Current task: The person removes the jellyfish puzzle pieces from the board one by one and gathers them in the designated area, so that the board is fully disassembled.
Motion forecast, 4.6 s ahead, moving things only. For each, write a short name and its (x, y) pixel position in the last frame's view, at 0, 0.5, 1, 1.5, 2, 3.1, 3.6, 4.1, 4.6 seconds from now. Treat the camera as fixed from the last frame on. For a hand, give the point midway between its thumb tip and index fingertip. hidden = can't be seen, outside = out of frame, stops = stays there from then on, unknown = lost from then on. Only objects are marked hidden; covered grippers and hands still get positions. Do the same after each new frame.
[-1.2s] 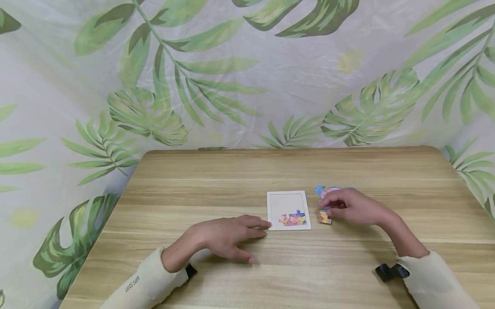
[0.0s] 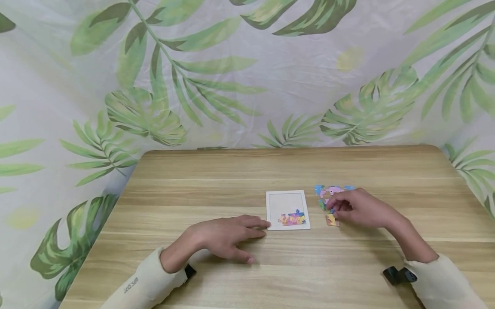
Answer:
right hand: (320, 212) (319, 213) (319, 212) (308, 211) (287, 211) (277, 219) stops

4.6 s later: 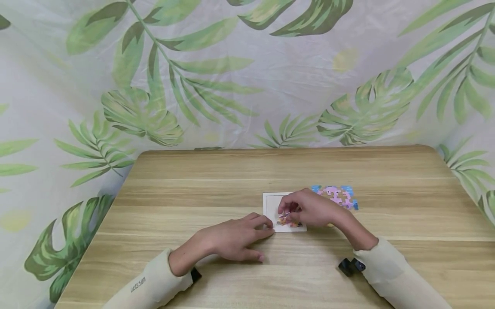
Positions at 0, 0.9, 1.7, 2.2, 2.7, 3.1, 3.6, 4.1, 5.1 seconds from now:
pink and yellow edge puzzle piece: (285, 219) (295, 217) (335, 218) (345, 218) (345, 218) (342, 219) (343, 220) (342, 220) hidden
right hand: (275, 216) (286, 212) (325, 213) (337, 213) (335, 215) (331, 215) (331, 216) (332, 216) (315, 213)

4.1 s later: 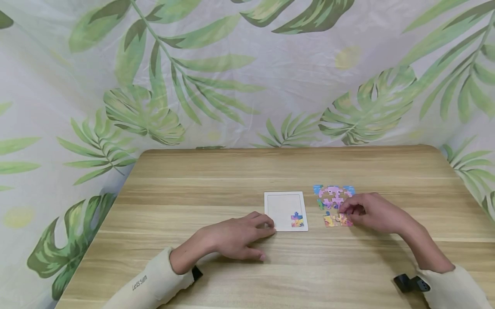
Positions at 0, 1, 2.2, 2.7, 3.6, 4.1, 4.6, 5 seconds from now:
blue and orange corner puzzle piece: (297, 220) (297, 220) (297, 220) (299, 220) (300, 220) (315, 223) (340, 223) (357, 224)
right hand: (334, 215) (316, 213) (285, 217) (287, 218) (289, 215) (302, 216) (328, 214) (344, 214)

